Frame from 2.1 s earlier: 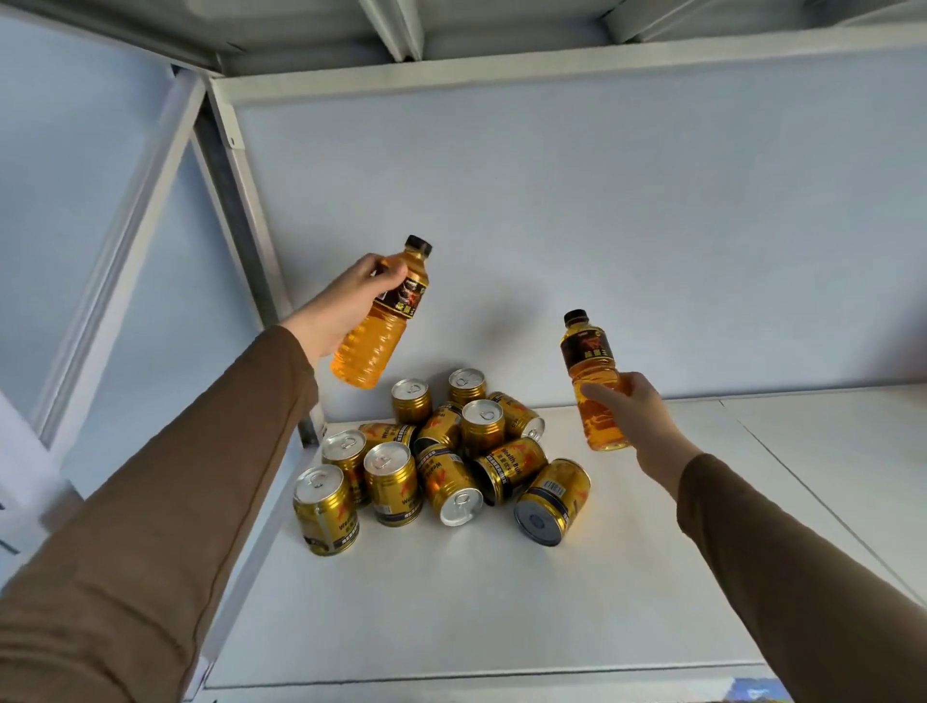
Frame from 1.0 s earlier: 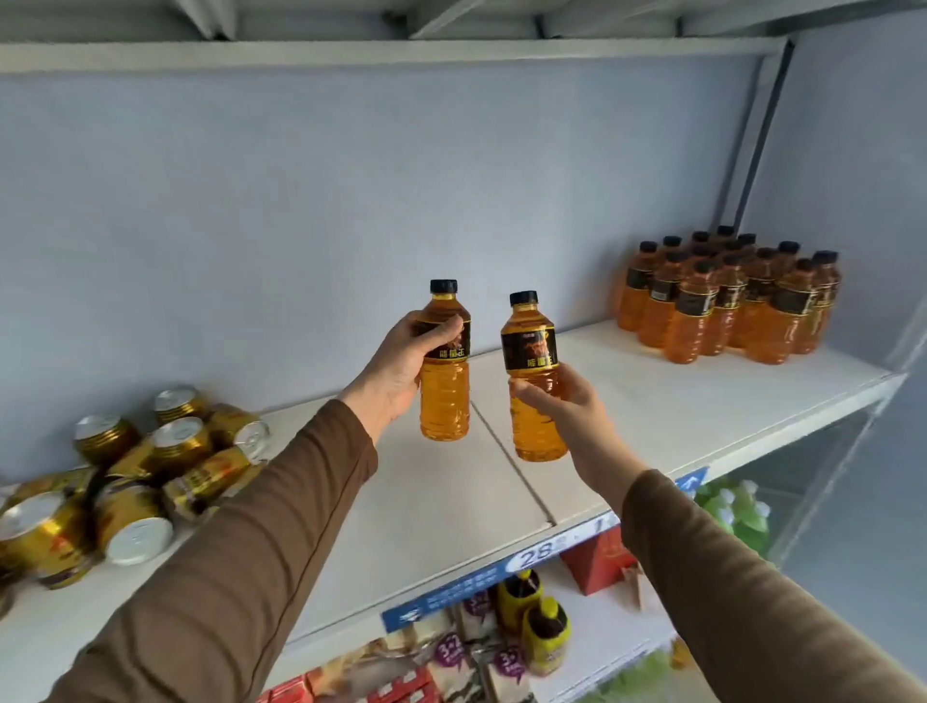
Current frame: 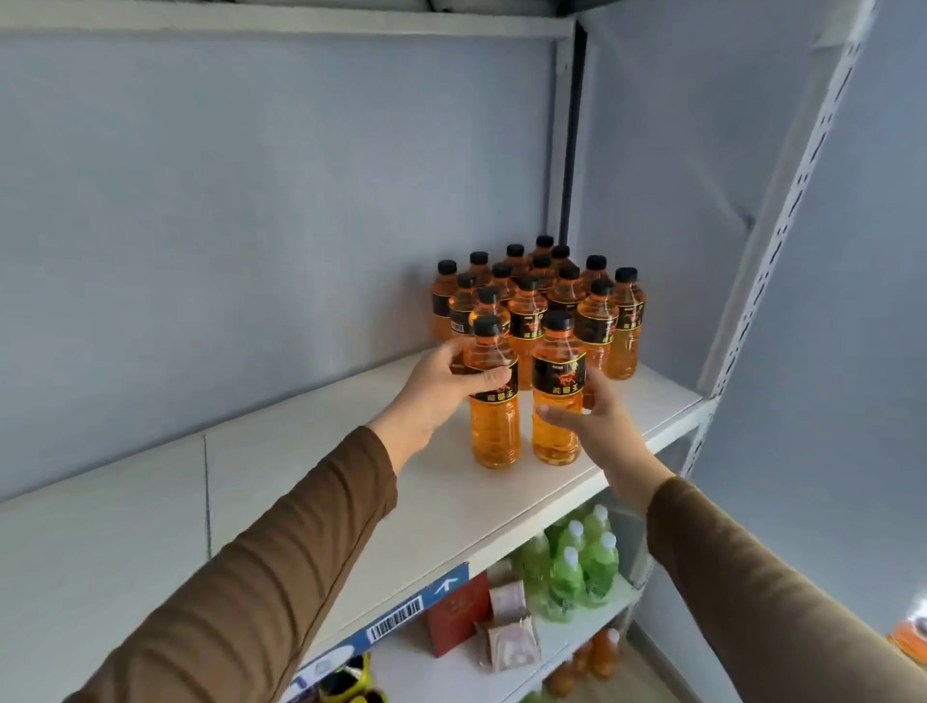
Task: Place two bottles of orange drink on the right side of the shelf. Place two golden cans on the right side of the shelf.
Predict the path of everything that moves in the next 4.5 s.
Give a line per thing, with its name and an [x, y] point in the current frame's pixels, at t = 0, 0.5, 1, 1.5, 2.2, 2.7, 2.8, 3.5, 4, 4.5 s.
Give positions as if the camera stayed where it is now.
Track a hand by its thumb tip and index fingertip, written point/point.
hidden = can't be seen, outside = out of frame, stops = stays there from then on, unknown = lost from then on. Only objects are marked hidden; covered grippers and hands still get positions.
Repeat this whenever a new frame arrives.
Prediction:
orange drink bottle with black cap: [492, 394] [528, 376] [517, 372] [517, 368] stops
orange drink bottle with black cap: [558, 388] [568, 355] [556, 353] [552, 350] [554, 350] [561, 346] stops
left hand: [512, 372]/[493, 347] [556, 355]/[533, 331] [546, 351]/[519, 326] [549, 348]/[513, 303] [546, 362]/[514, 317] [504, 415]/[473, 362] [490, 426]/[462, 374] [183, 573]/[140, 500] outside outside
right hand: [537, 405]/[558, 367] [555, 369]/[570, 336] [549, 370]/[559, 342] [548, 367]/[562, 340] [554, 373]/[566, 352] [562, 405]/[573, 396] [555, 409]/[565, 400] [214, 559]/[210, 485] outside outside

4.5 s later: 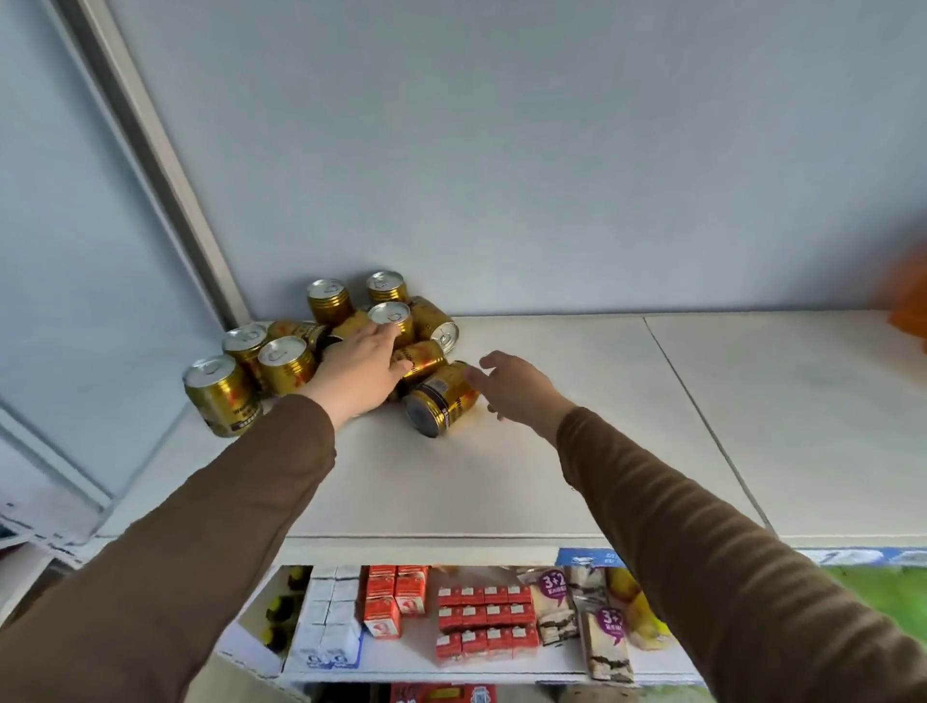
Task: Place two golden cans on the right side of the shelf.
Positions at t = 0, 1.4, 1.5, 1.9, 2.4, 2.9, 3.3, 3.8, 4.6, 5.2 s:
golden drink can: [420, 358] [431, 371] [430, 372] [460, 364] [641, 361] [816, 357] [886, 350] [861, 313] [831, 306] [836, 306]
golden drink can: [442, 399] [470, 393] [472, 393] [518, 385] [721, 367] [914, 358] outside outside [880, 313] [885, 311]
left hand: [408, 359]/[396, 329] [443, 395]/[424, 363] [445, 396]/[428, 362] [476, 388]/[457, 343] [656, 398]/[630, 342] [838, 396]/[798, 340] [910, 385]/[865, 331] [887, 344]/[845, 303] [857, 336]/[817, 298] [856, 339]/[818, 300]
right hand: [463, 363]/[481, 363] [465, 369]/[489, 363] [463, 371]/[481, 368] [509, 376]/[523, 349] [705, 370]/[726, 329] [899, 360]/[915, 311] outside [921, 306]/outside [871, 299]/[901, 276] [875, 298]/[904, 276]

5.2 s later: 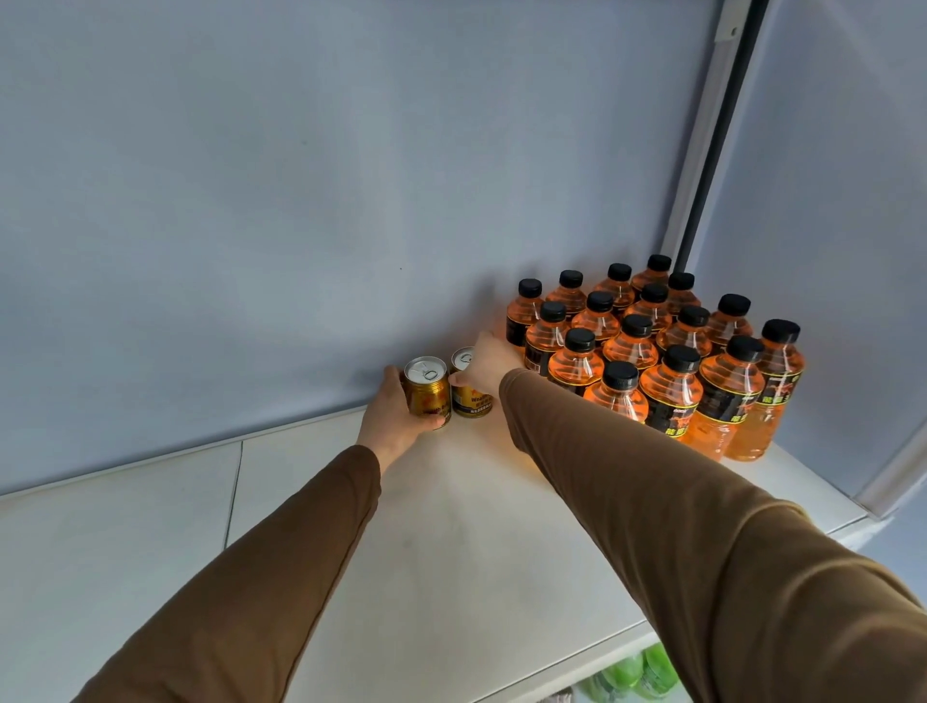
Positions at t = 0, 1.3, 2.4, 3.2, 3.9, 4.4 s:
left hand: [447, 422]/[413, 385] [77, 615]/[77, 502] outside outside outside outside
right hand: [449, 378]/[480, 346] [114, 576]/[127, 470] outside outside outside outside

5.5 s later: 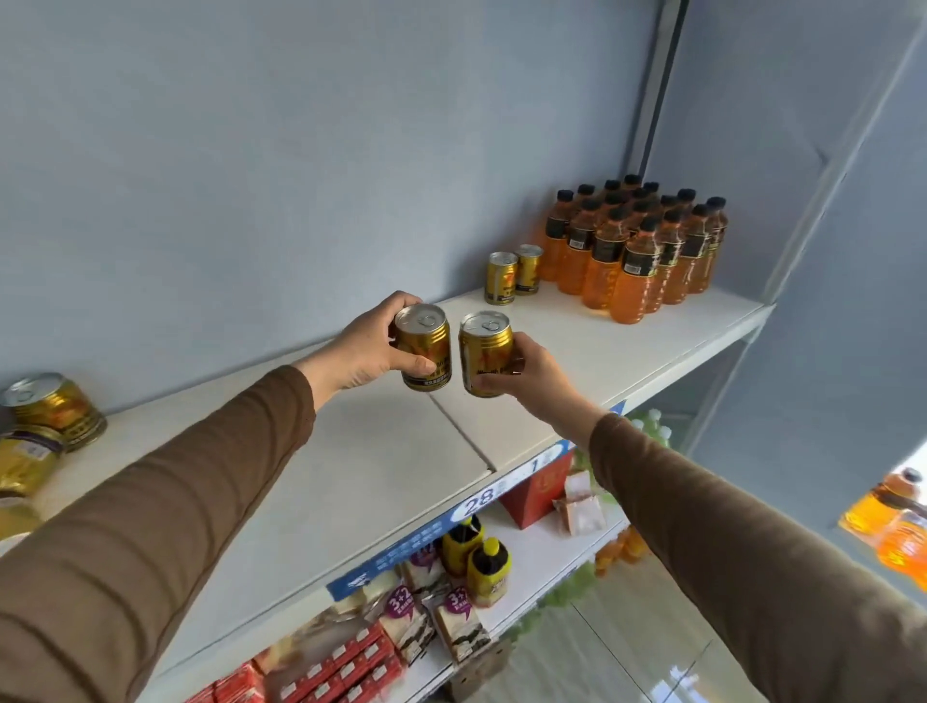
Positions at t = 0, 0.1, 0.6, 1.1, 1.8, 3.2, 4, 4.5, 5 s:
golden drink can: [423, 346] [459, 336] [537, 305] [565, 296] [474, 288] [430, 302] stops
golden drink can: [487, 354] [517, 346] [583, 329] [610, 297] [506, 283] [463, 289] stops
left hand: [433, 368]/[427, 312] [470, 356]/[460, 305] [553, 314]/[543, 273] [587, 302]/[560, 270] [492, 296]/[468, 269] [439, 316]/[425, 285] [445, 330]/[418, 271] [380, 382]/[343, 315] [142, 516]/[105, 419]
right hand: [475, 381]/[491, 347] [505, 375]/[521, 341] [572, 351]/[585, 319] [602, 318]/[611, 291] [500, 300]/[505, 279] [462, 309]/[470, 287] [487, 311]/[481, 278] [412, 358]/[386, 301] [198, 469]/[178, 399]

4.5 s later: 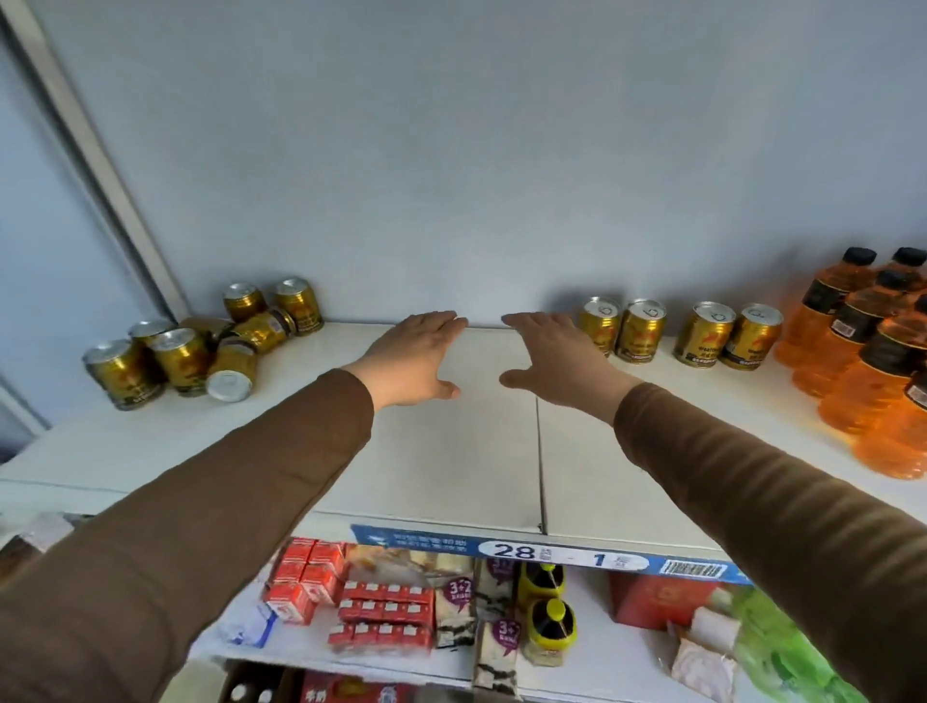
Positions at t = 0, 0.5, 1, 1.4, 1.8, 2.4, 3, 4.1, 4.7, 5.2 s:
golden drink can: [184, 361] [184, 361] [184, 361] [175, 364] [181, 366] [206, 367] [215, 364] [439, 416] [616, 415] [707, 396]
golden drink can: [232, 370] [232, 370] [232, 370] [225, 364] [237, 362] [254, 362] [253, 362] [495, 434] [689, 440] [787, 406]
left hand: [463, 384]/[464, 310] [263, 396]/[276, 322] [158, 380]/[189, 308] [171, 376]/[199, 325] [173, 376]/[206, 335] [204, 384]/[232, 335] [224, 390]/[220, 349] [440, 469]/[440, 416] [626, 463]/[621, 406] [727, 436]/[708, 377]
right hand: [501, 375]/[506, 311] [299, 383]/[316, 328] [200, 382]/[244, 342] [185, 387]/[245, 359] [213, 381]/[254, 349] [242, 365]/[257, 331] [226, 360]/[265, 322] [471, 443]/[515, 389] [670, 445]/[711, 395] [769, 410]/[793, 365]

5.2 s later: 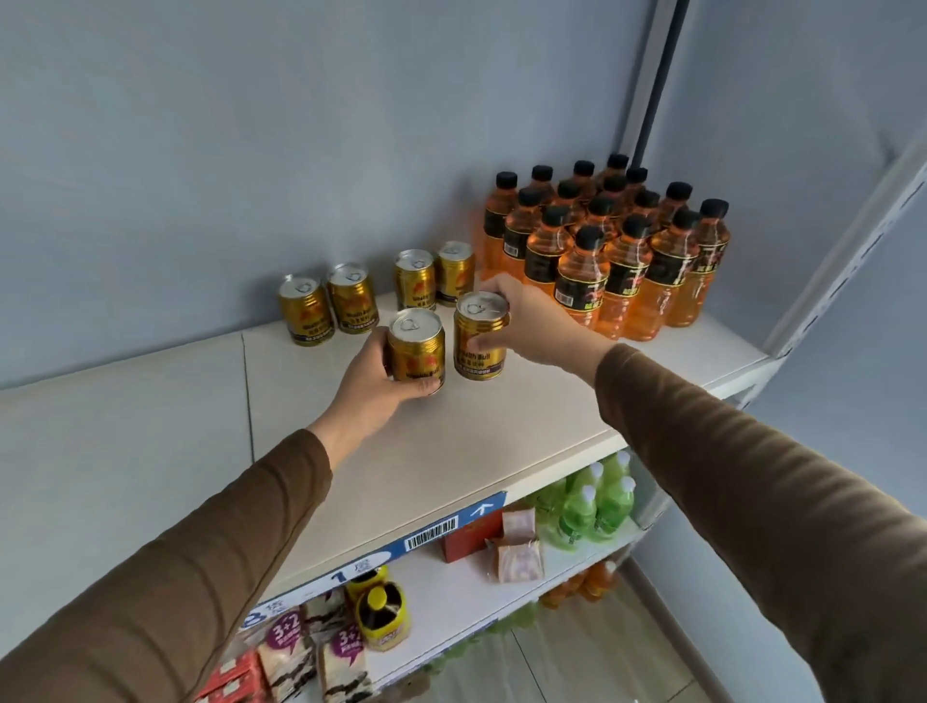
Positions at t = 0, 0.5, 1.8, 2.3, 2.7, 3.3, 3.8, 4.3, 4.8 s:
golden drink can: [416, 349] [425, 315] [434, 304] [433, 304] [436, 307] [436, 307] [436, 307] hidden hidden
golden drink can: [481, 335] [477, 304] [477, 300] [479, 299] [479, 304] [479, 304] hidden hidden hidden
left hand: [443, 381]/[413, 329] [451, 342]/[418, 299] [457, 331]/[423, 291] [451, 339]/[417, 295] [390, 365]/[366, 306] [81, 459]/[62, 374] outside outside outside
right hand: [467, 345]/[476, 295] [468, 304]/[471, 256] [477, 288]/[466, 251] [475, 286]/[466, 251] [448, 288]/[443, 251] [131, 398]/[126, 321] outside outside outside

